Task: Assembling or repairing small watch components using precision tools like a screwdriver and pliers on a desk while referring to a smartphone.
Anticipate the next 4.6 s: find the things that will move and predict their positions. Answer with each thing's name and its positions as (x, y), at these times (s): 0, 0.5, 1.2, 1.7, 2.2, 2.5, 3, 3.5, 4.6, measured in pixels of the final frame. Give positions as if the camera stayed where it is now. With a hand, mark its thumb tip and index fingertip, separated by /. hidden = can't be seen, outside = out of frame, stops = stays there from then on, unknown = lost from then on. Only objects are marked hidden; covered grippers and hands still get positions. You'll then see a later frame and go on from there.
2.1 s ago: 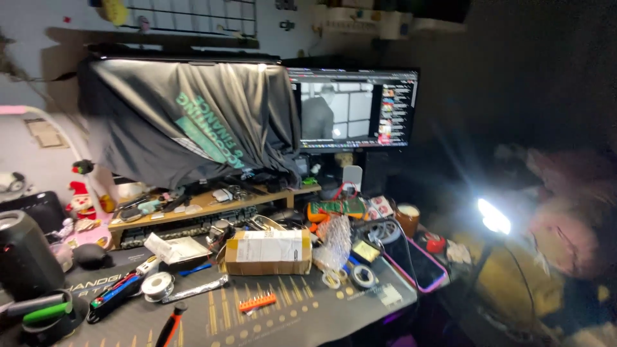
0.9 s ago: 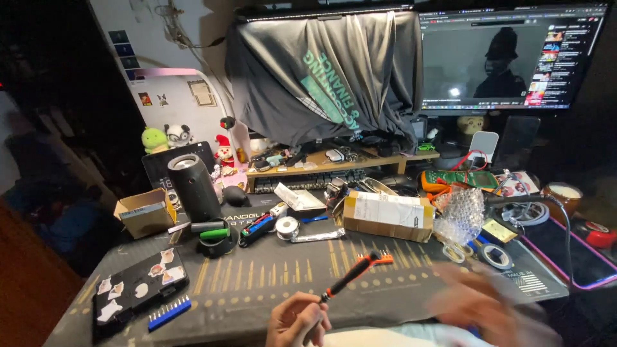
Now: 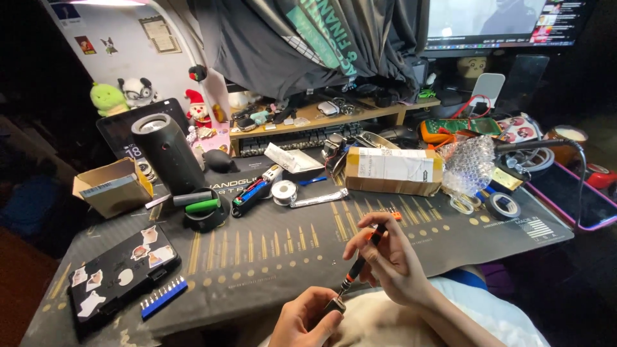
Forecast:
black and orange precision screwdriver: (360, 262) (352, 246) (340, 245) stops
small black device with silver end: (330, 310) (303, 278) (296, 269) stops
left hand: (341, 312)/(339, 305) (322, 287)/(312, 266) (304, 275)/(303, 260) stops
right hand: (363, 239)/(361, 231) (359, 226)/(359, 225) (355, 227)/(348, 219) (357, 227)/(348, 218) (358, 229)/(347, 217) (354, 231)/(347, 216) (350, 238)/(346, 216) (353, 237)/(346, 210) (353, 231)/(346, 212)

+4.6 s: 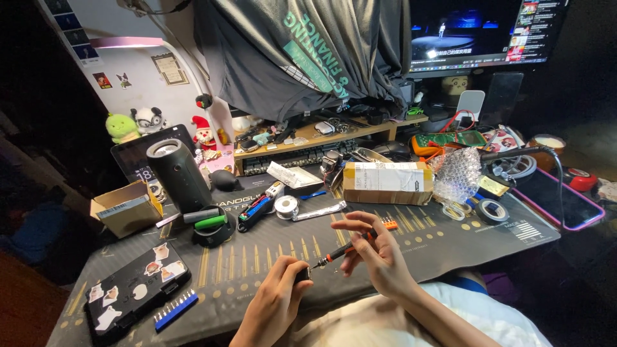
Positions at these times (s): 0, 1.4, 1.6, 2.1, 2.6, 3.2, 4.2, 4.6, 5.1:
black and orange precision screwdriver: (342, 251) (341, 252) (341, 250) (342, 251) (342, 249) (345, 252) (346, 253) (354, 240) (329, 241)
right hand: (353, 236)/(346, 219) (355, 236)/(347, 220) (355, 239)/(348, 220) (354, 236)/(349, 222) (353, 238)/(347, 221) (357, 233)/(350, 224) (356, 239)/(350, 228) (367, 231)/(365, 217) (315, 263)/(313, 258)

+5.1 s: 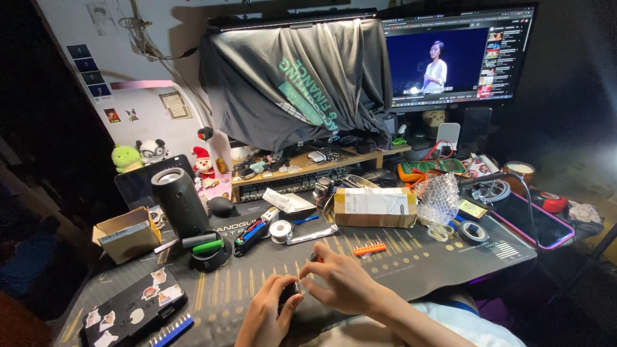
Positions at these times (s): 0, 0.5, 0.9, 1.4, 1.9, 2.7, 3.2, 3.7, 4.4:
black and orange precision screwdriver: (318, 261) (314, 265) (326, 224) (323, 215) (321, 233) (310, 259) (315, 269) (318, 272) (321, 273)
left hand: (300, 295)/(297, 283) (302, 294)/(298, 285) (302, 295)/(296, 285) (297, 293)/(294, 284) (297, 295)/(286, 284) (296, 298)/(282, 289) stops
right hand: (304, 282)/(303, 278) (299, 284)/(302, 281) (309, 250)/(316, 248) (316, 231)/(319, 229) (327, 222)/(320, 194) (313, 252)/(311, 227) (307, 265)/(320, 248) (304, 279)/(319, 269) (305, 277)/(321, 267)

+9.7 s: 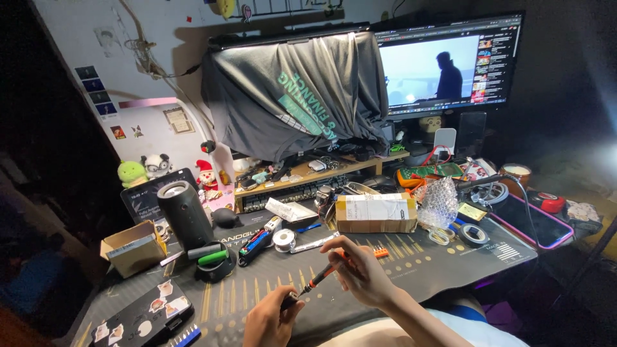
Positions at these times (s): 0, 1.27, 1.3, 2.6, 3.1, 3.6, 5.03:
left hand: (302, 304)/(295, 298) (301, 303)/(296, 294) (301, 303)/(296, 295) (301, 302)/(293, 297) (301, 301)/(293, 295) (302, 303)/(294, 294) (297, 292)/(301, 292)

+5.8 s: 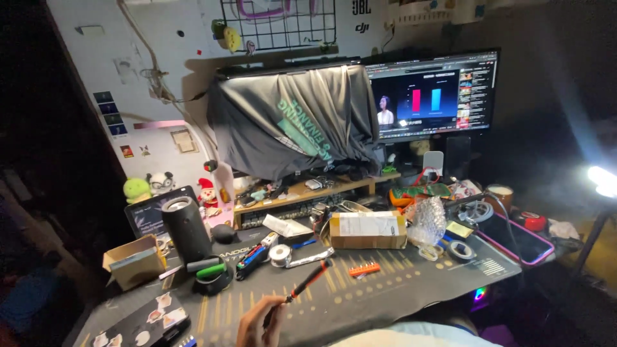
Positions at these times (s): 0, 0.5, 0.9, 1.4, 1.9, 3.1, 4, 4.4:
black and orange precision screwdriver: (308, 280) (297, 281) (292, 279) (293, 279) (294, 276) (315, 259) (314, 317) hidden
small black device with silver end: (273, 312) (263, 312) (265, 312) (266, 313) (266, 311) (266, 313) (260, 312) (259, 310)
left hand: (282, 303)/(285, 306) (278, 303)/(280, 305) (281, 305)/(279, 307) (285, 308)/(279, 305) (284, 309)/(277, 305) (285, 309)/(280, 311) (278, 305)/(273, 306) (276, 304)/(265, 301)

